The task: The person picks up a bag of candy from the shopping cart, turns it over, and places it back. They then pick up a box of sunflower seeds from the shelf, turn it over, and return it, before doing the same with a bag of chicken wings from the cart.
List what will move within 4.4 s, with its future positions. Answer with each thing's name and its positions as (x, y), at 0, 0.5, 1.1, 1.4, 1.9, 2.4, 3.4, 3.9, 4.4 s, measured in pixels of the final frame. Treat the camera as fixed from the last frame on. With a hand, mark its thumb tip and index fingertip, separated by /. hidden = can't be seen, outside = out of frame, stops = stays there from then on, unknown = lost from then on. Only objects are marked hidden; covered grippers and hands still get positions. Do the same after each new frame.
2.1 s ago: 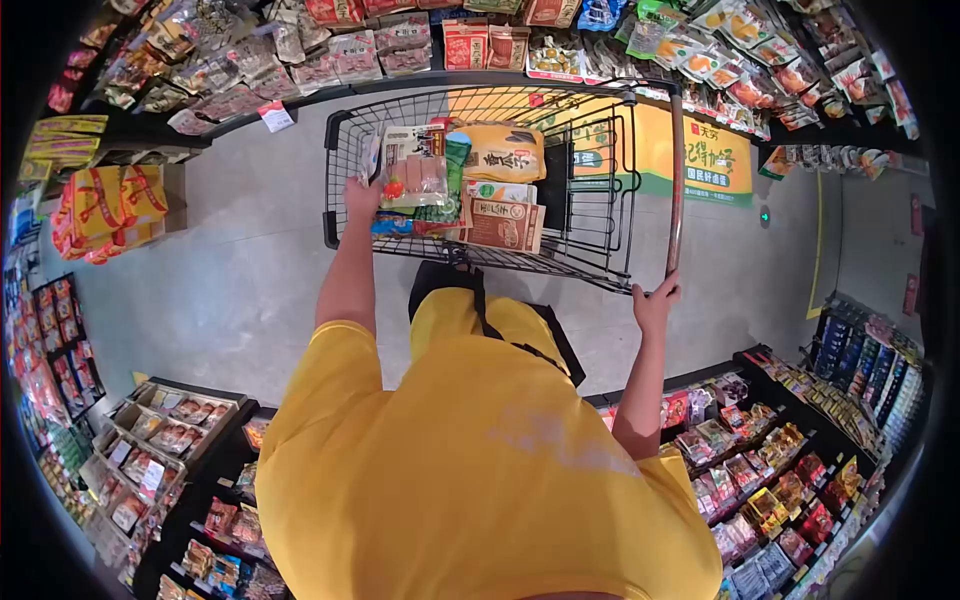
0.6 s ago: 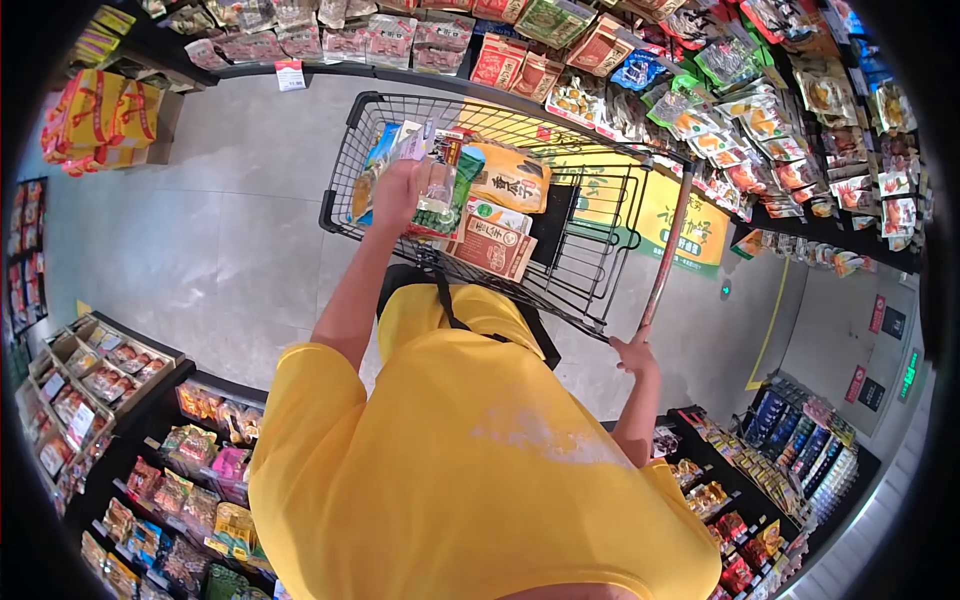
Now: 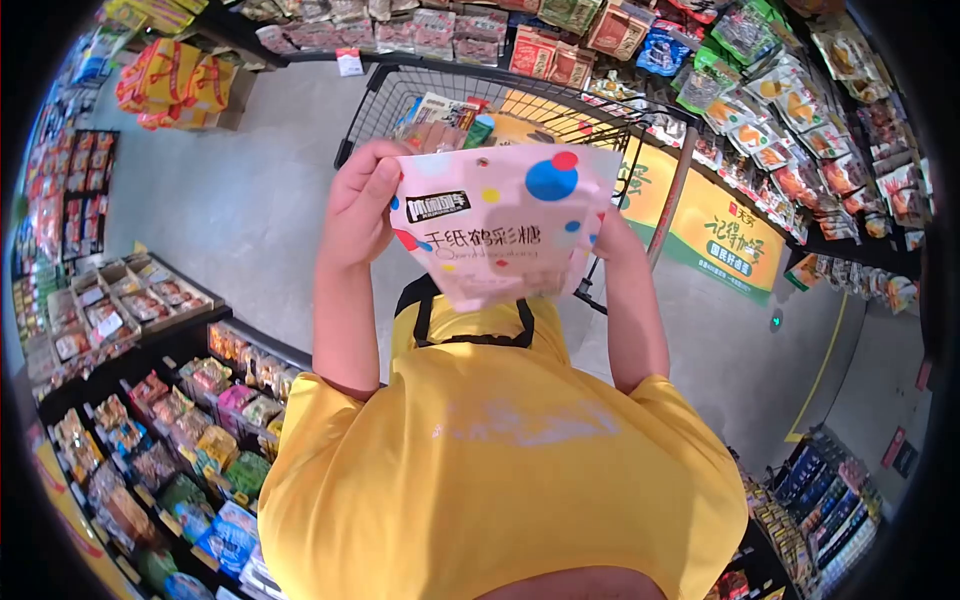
pink polka-dot candy bag: (502, 225) (383, 348) (220, 370) (219, 411) (171, 387) (142, 313) (140, 368) (153, 407) (143, 396)
black wire shopping cart: (502, 142) (502, 142) (502, 142) (502, 142) (441, 129) (439, 110) (386, 131) (353, 152) (300, 158)
left hand: (388, 165)/(409, 170) (295, 319)/(312, 314) (219, 437)/(221, 406) (244, 437)/(242, 422) (191, 402)/(196, 399) (160, 329)/(161, 330) (155, 385)/(159, 384) (165, 419)/(167, 416) (151, 401)/(155, 405)
right hand: (588, 184)/(558, 175) (382, 307)/(369, 298) (208, 365)/(216, 359) (215, 399)/(212, 388) (307, 166)/(311, 159) (299, 184)/(321, 193) (285, 206)/(293, 190) (261, 240)/(270, 229) (225, 251)/(231, 241)

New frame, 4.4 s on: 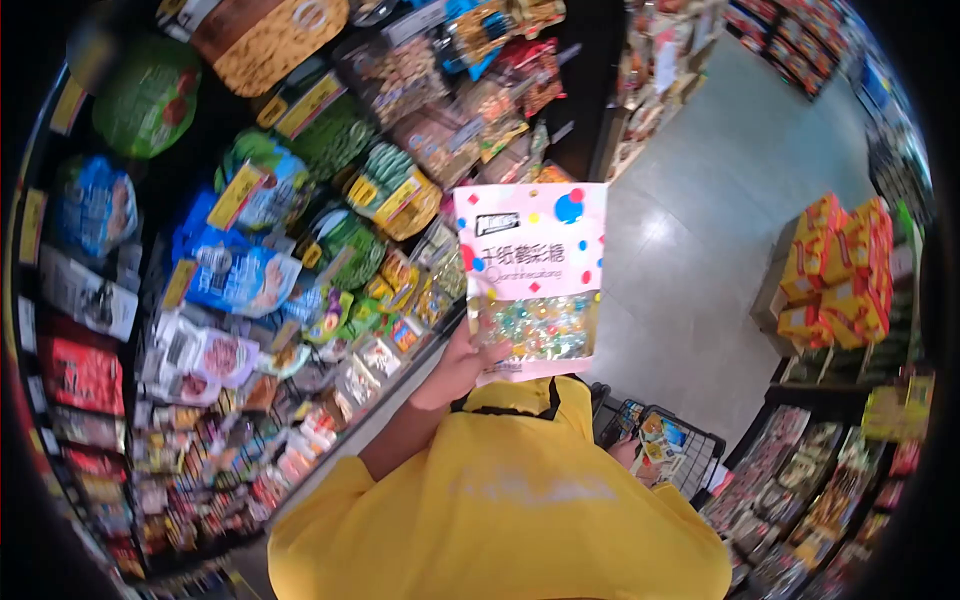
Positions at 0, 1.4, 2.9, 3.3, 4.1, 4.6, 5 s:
pink polka-dot candy bag: (531, 279) (457, 372) (316, 576) (298, 586) (305, 590) (312, 585) (316, 578)
black wire shopping cart: (663, 450) (674, 433) (573, 556) (544, 570) (499, 594) (498, 599) (508, 589)
left hand: (507, 348)/(498, 306) (436, 431)/(440, 386) (320, 598)/(317, 571) outside/(301, 586) outside/(304, 589) outside/(310, 586) (315, 597)/(313, 579)
right hand: (629, 434)/(632, 442) (608, 503)/(612, 509) (527, 566)/(548, 559) (494, 563)/(521, 553) (432, 578)/(455, 570) (426, 578)/(447, 572) (436, 572)/(455, 567)

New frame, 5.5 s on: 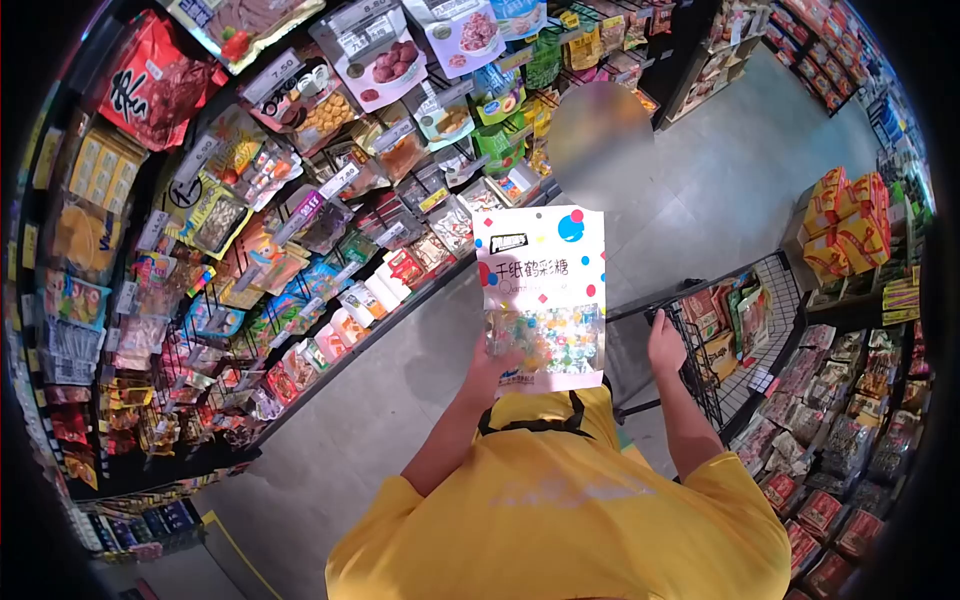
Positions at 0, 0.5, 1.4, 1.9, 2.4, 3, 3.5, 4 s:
pink polka-dot candy bag: (542, 297) (474, 335) (691, 406) (769, 420) (791, 410) (731, 390) (549, 409) (388, 435)
black wire shopping cart: (723, 330) (711, 348) (776, 413) (770, 375) (770, 382) (773, 377) (731, 377) (705, 382)
left hand: (520, 354)/(512, 324) (461, 392)/(454, 363) (647, 432)/(645, 402) (677, 368)/(678, 358) (678, 389)/(673, 387) (711, 423)/(704, 404) (548, 461)/(542, 439) (398, 483)/(398, 464)
right hand: (662, 311)/(661, 325) (659, 312)/(661, 322) (690, 459)/(691, 430) (759, 453)/(760, 438) (776, 452)/(777, 433) (735, 429)/(730, 411) (641, 381)/(653, 360) (633, 352)/(649, 357)

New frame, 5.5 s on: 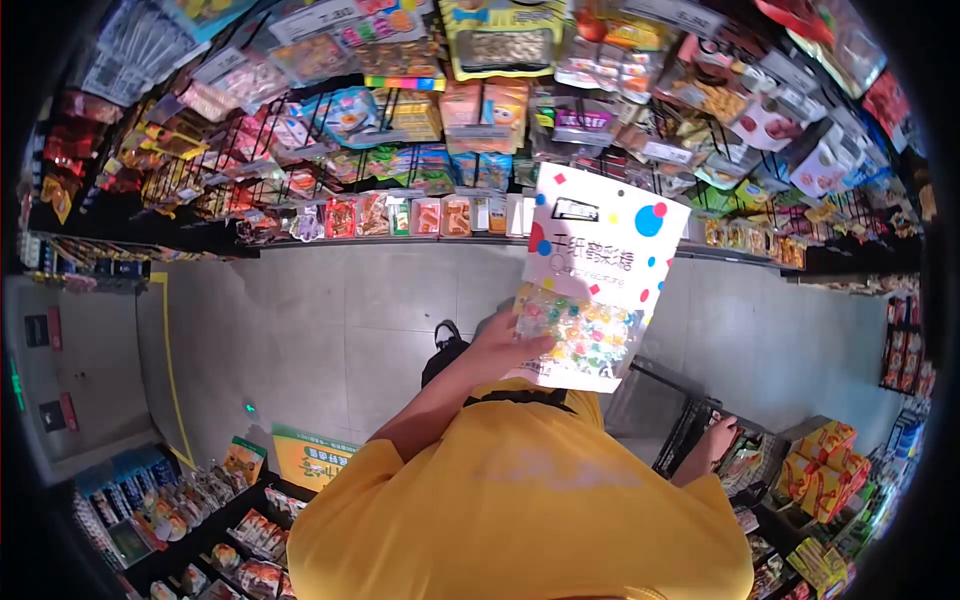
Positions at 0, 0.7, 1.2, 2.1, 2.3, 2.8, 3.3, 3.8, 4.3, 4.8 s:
pink polka-dot candy bag: (597, 277) (367, 272) (376, 282) (347, 418) (310, 406) (230, 353) (219, 331) (235, 281) (284, 215) (289, 192)
black wire shopping cart: (732, 454) (672, 459) (628, 453) (585, 478) (584, 480) (574, 478) (574, 475) stops
left hand: (550, 340)/(551, 309) (338, 330)/(354, 301) (340, 321)/(360, 305) (294, 426)/(326, 420) (265, 416)/(294, 410) (213, 365)/(229, 362) (206, 347)/(218, 344) (222, 300)/(237, 297) (271, 231)/(279, 230) (275, 208)/(282, 205)
right hand: (736, 414)/(733, 423) (620, 440)/(623, 448) (539, 434)/(538, 447) (471, 442)/(483, 454) (458, 449)/(471, 461) (427, 455)/(448, 464) (425, 457)/(452, 463) (237, 284)/(247, 269) (291, 215)/(299, 203) (297, 189)/(304, 181)

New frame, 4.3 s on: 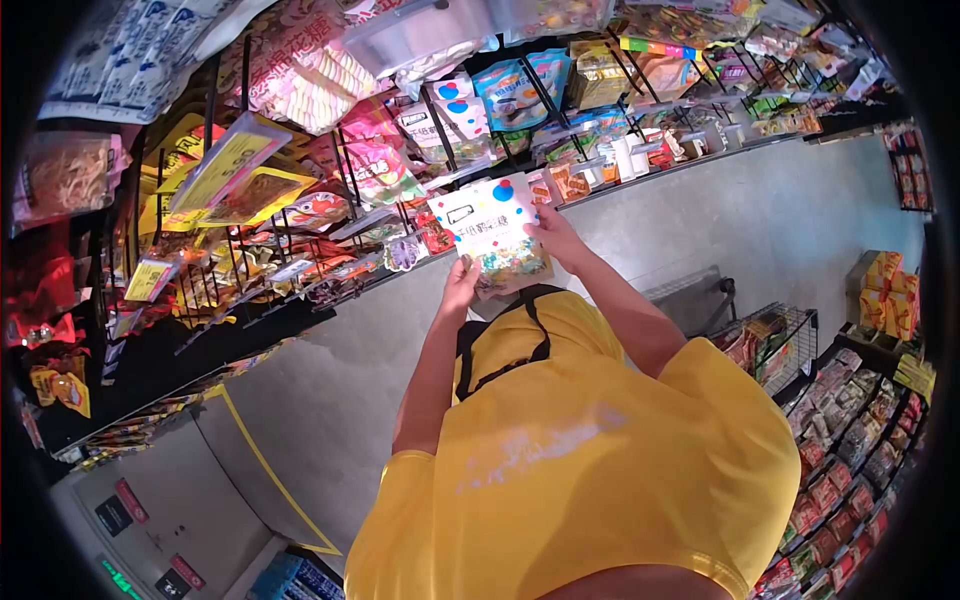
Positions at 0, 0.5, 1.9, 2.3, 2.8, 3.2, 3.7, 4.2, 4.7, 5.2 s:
pink polka-dot candy bag: (494, 234) (481, 203) (454, 132) (454, 132) (454, 132) (454, 132) (454, 132) hidden hidden hidden
red and tan sunflower seed bag: (748, 341) (748, 341) (748, 341) (748, 341) (748, 341) (748, 341) (748, 341) (748, 341) (730, 358) (729, 358)
left hand: (478, 263)/(483, 258) (462, 232)/(463, 226) (437, 233)/(434, 229) (408, 355)/(406, 364) (426, 310)/(424, 311) (482, 360)/(476, 360) (646, 404)/(642, 405) (750, 414)/(748, 410) (726, 396)/(737, 377) (726, 384)/(738, 366)
right hand: (524, 229)/(518, 211) (510, 193)/(506, 183) (508, 166)/(516, 154) (591, 358)/(592, 357) (526, 440)/(529, 439) (526, 465)/(530, 464) (558, 508)/(556, 503) (569, 497)/(563, 493) (613, 498)/(608, 494) (617, 505)/(610, 503)

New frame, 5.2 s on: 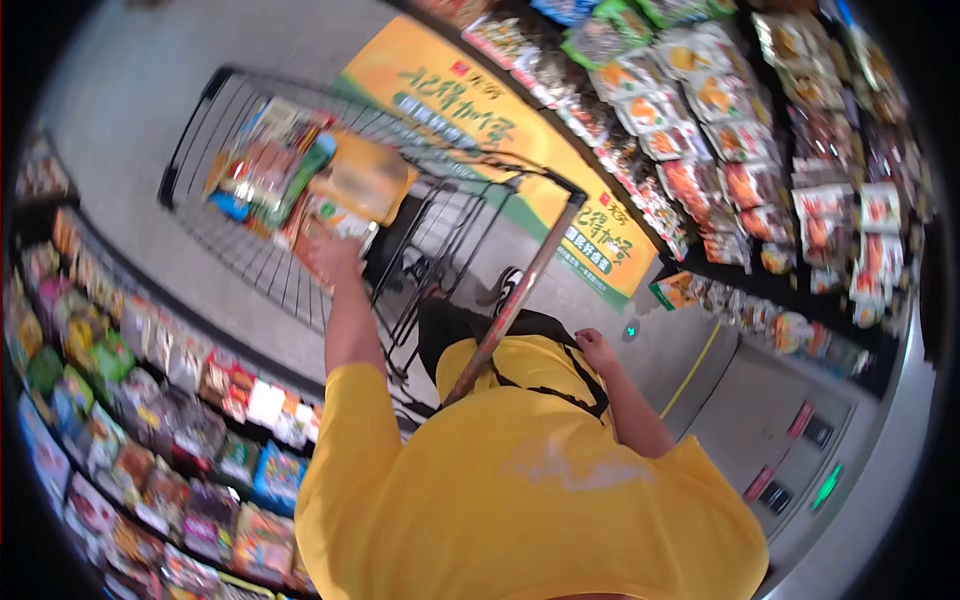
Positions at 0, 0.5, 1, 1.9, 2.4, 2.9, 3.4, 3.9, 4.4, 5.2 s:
black wire shopping cart: (345, 202) (345, 202) (345, 202) (345, 202) (345, 202) (345, 202) (345, 202) (315, 191) (266, 158) (254, 62)
red and tan sunflower seed bag: (318, 232) (327, 250) (520, 175) (736, 233) (734, 235) (732, 220) (710, 180) (684, 133) (608, 82) outside
left hand: (349, 244)/(316, 245) (338, 256)/(317, 242) (586, 277)/(567, 218) (759, 264)/(746, 238) (765, 256)/(749, 240) (861, 317)/(864, 316) (918, 337)/(912, 352) (561, 202)/(541, 160) (499, 145)/(489, 104) (450, 14)/outside
right hand: (579, 337)/(579, 334) (587, 314)/(586, 309) (672, 259)/(672, 222) (778, 258)/(767, 234) (778, 254)/(767, 227) (761, 235)/(756, 212) (744, 199)/(738, 176) (725, 150)/(716, 125) (662, 81)/(644, 63) outside

